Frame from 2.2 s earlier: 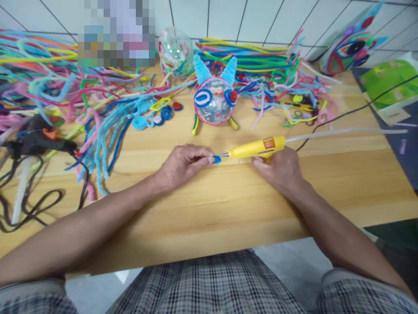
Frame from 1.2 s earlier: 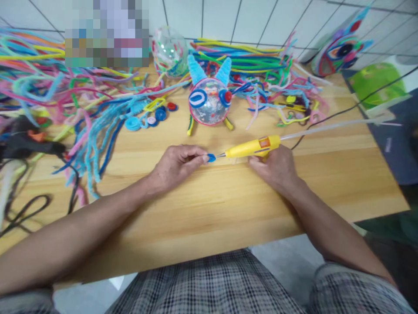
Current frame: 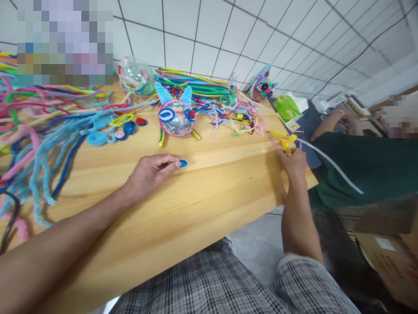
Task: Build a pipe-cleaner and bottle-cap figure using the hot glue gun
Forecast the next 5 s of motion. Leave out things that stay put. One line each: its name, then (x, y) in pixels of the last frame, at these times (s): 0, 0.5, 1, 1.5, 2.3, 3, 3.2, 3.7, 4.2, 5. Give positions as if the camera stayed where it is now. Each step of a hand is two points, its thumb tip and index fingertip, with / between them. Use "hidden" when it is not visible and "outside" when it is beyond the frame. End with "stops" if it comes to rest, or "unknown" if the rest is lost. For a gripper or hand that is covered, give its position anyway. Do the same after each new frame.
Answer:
dark blue pipe-cleaner coil disc: (183, 163) (178, 153) (181, 153) (183, 156) (185, 161) (185, 164) stops
left hand: (182, 165)/(182, 169) (177, 154)/(179, 158) (180, 154)/(181, 158) (183, 158)/(183, 163) (182, 164)/(185, 172) (183, 166)/(186, 169) (183, 167)/(185, 172) stops

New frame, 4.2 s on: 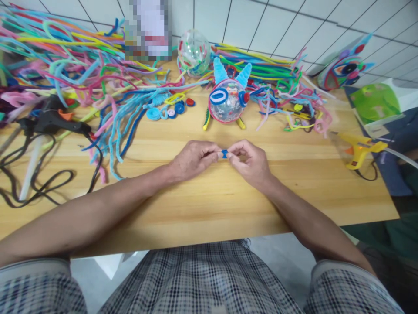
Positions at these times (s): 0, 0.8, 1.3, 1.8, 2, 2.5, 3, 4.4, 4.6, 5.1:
dark blue pipe-cleaner coil disc: (225, 154) (226, 154) (230, 161) (230, 160) (228, 158) stops
right hand: (228, 154)/(229, 155) (231, 154)/(229, 155) (235, 163)/(227, 167) (234, 162)/(226, 166) (234, 159)/(227, 162) (232, 155)/(228, 157) (232, 155)/(230, 157) (230, 156)/(226, 152) (230, 156)/(224, 153) (229, 156)/(223, 154)

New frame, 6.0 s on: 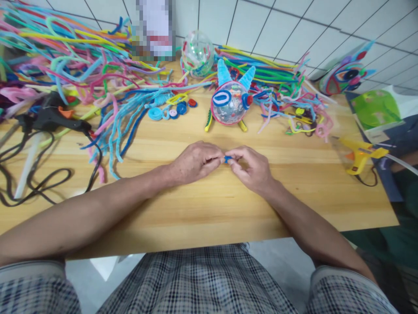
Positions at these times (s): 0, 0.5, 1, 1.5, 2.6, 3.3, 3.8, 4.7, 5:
right hand: (231, 159)/(224, 157) (231, 160)/(225, 157) (230, 160)/(224, 158) (230, 160)/(225, 158) (230, 161)/(225, 159) (228, 161)/(229, 164) (227, 160)/(228, 161) (227, 159)/(226, 161) (228, 159)/(227, 155)

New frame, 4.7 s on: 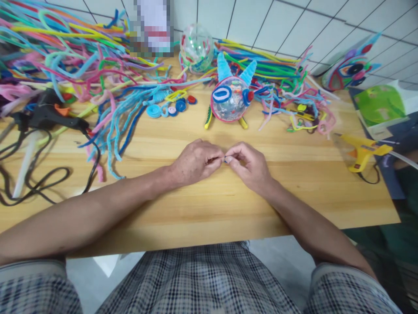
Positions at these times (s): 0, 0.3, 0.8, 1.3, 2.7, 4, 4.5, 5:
left hand: (223, 158)/(214, 167) (221, 158)/(218, 166) (223, 156)/(219, 163) (225, 154)/(220, 161) (223, 157)/(219, 164) (215, 147)/(215, 150) (226, 186)/(233, 155) (226, 186)/(232, 155)
right hand: (227, 157)/(227, 159) (228, 157)/(227, 153) (228, 160)/(225, 152) (228, 158)/(223, 149) (226, 158)/(228, 151) (247, 133)/(249, 140) (240, 142)/(238, 145) (235, 145)/(233, 148)

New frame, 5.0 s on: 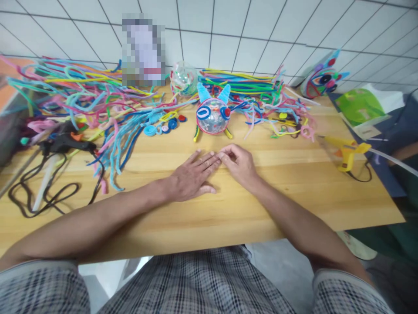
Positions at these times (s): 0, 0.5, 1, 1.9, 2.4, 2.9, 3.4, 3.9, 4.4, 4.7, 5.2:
left hand: (217, 192)/(221, 163) (223, 209)/(233, 178) (222, 206)/(227, 176) (165, 118)/(169, 124) (165, 131)/(164, 129) (175, 130)/(173, 124) (169, 127)/(163, 119) (175, 132)/(180, 136) (214, 170)/(220, 174) (215, 176)/(219, 183) (212, 176)/(224, 174)
right hand: (220, 154)/(220, 156) (203, 197)/(199, 196) (201, 194)/(200, 200) (202, 181)/(196, 186) (201, 181)/(197, 186) (202, 180)/(197, 184) (202, 181)/(198, 185) (200, 181)/(197, 185) (207, 188)/(203, 190) (203, 193)/(209, 198) (203, 191)/(219, 198)

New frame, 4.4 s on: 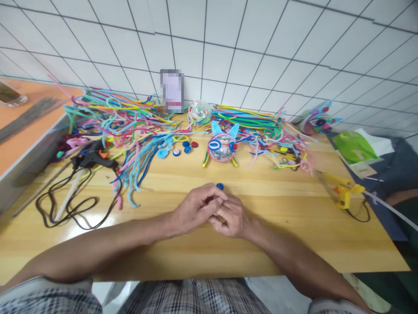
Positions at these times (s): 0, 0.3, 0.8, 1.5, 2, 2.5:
left hand: (221, 200)/(226, 203) (221, 204)/(223, 211) (219, 205)/(229, 202) (220, 197)/(237, 226) stops
right hand: (212, 214)/(208, 216) (208, 218)/(213, 224) (209, 218)/(223, 225) (258, 139)/(254, 147) (245, 137)/(242, 138) (269, 113)/(270, 111)

